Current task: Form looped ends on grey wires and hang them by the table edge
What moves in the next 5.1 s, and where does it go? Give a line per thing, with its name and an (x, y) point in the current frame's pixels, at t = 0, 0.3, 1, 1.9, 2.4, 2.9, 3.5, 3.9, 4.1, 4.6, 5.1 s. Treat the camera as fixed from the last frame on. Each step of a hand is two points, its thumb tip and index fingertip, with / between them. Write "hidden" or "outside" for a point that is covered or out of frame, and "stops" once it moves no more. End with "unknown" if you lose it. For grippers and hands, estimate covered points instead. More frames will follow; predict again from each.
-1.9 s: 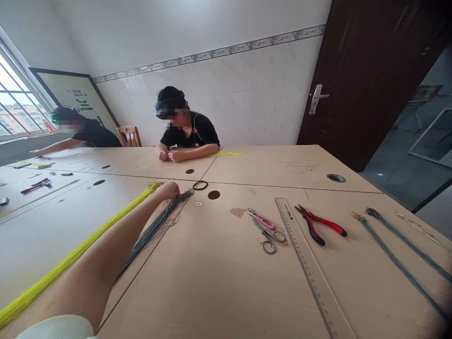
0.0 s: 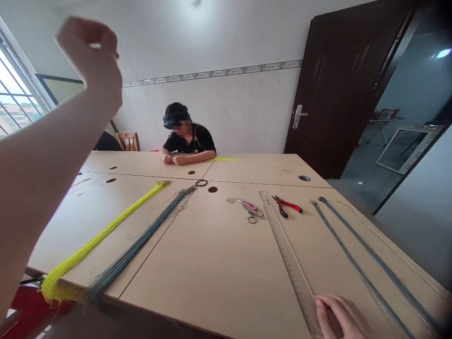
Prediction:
clear plastic ruler: (286, 252) (286, 252) (286, 252) (286, 252) (286, 252) (286, 252) (286, 252) (286, 239) (302, 285) (384, 301) outside
thin grey wire: hidden hidden (285, 232) (267, 228) (273, 227) (269, 225) (268, 245) (256, 290) (259, 294) (275, 291) (263, 263)

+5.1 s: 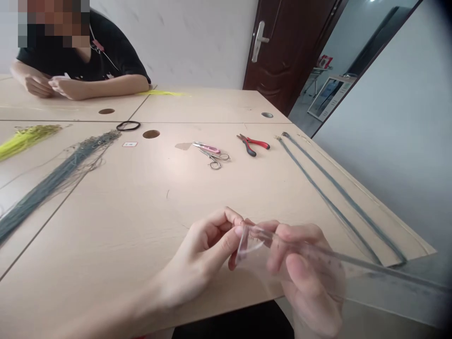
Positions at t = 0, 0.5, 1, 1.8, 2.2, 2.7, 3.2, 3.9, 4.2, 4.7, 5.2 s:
clear plastic ruler: hidden (326, 250) (323, 252) (317, 248) (316, 247) (315, 246) (314, 245) (313, 243) (314, 243) (349, 228) (253, 170)
thin grey wire: (240, 222) (252, 237) (253, 238) (252, 239) (252, 240) (252, 241) (252, 242) (252, 242) (252, 243) (244, 222) (264, 262)
left hand: (246, 227)/(245, 242) (255, 236)/(252, 249) (257, 240)/(253, 254) (258, 241)/(253, 256) (258, 244)/(252, 259) (255, 245)/(251, 256) (255, 245)/(252, 259) (255, 247)/(252, 261) (255, 246)/(252, 260) (231, 201)/(229, 217) (218, 188)/(212, 206)
right hand: (295, 256)/(288, 241) (300, 250)/(291, 247) (301, 250)/(292, 248) (303, 251)/(297, 248) (303, 253)/(296, 250) (303, 252)/(294, 250) (303, 250)/(296, 247) (303, 250)/(296, 247) (303, 250)/(294, 248) (284, 240)/(274, 254) (262, 190)/(276, 201)

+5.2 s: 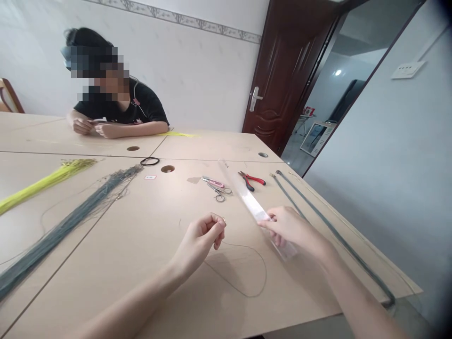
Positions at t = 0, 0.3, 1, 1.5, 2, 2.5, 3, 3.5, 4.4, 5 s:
clear plastic ruler: (253, 205) (243, 199) (237, 198) stops
thin grey wire: (263, 282) (258, 288) (248, 285) (247, 279) (248, 276) (249, 276) (250, 276) (251, 261) stops
left hand: (227, 219)/(222, 234) (222, 217)/(220, 230) (227, 240)/(231, 247) (234, 256)/(241, 257) (240, 257)/(244, 258) (241, 255)/(244, 261) (241, 262)/(246, 266) (245, 262)/(248, 267) (241, 265)/(249, 269) (245, 264)/(247, 271)
right hand: (261, 222)/(272, 233) (252, 211)/(264, 218) (242, 233)/(240, 243) (248, 246)/(247, 261) (249, 252)/(254, 262) (254, 248)/(253, 256) (251, 254)/(255, 266) (253, 258)/(256, 269) (257, 252)/(257, 274) (255, 258)/(259, 274)

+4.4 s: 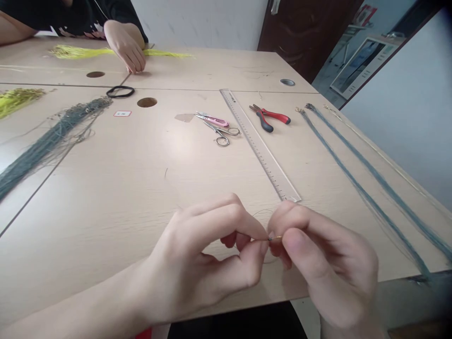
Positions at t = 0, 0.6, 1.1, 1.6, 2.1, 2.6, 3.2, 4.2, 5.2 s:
thin grey wire: (270, 239) (272, 239) (273, 243) (274, 244) (274, 244) (274, 245) (274, 246) (273, 247) (262, 221)
left hand: (251, 240)/(266, 251) (258, 241)/(264, 257) (259, 244)/(264, 258) (259, 242)/(263, 260) (258, 245)/(259, 260) (260, 244)/(261, 262) (256, 243)/(257, 262) (256, 243)/(257, 262) (258, 214)/(247, 237)
right hand: (289, 228)/(283, 262) (279, 234)/(286, 261) (275, 240)/(287, 263) (274, 241)/(287, 263) (273, 241)/(287, 262) (272, 242)/(283, 260) (272, 245)/(283, 261) (273, 247)/(283, 265) (271, 229)/(273, 215)

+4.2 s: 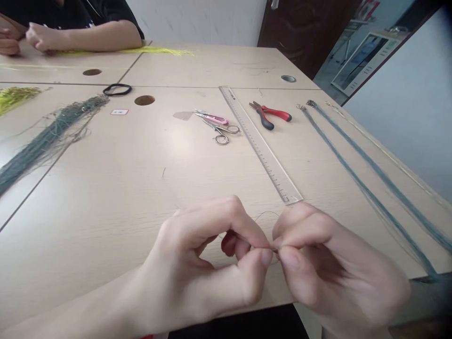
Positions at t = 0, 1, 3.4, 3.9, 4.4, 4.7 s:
thin grey wire: (274, 251) (262, 223) hidden hidden hidden hidden
left hand: (256, 246)/(257, 267) (258, 216)/(247, 240) unknown
right hand: (274, 251)/(285, 270) (272, 231)/(275, 218) (317, 87)/(314, 89) (226, 139)/(227, 133) (225, 134)/(228, 132) (225, 134)/(227, 133)

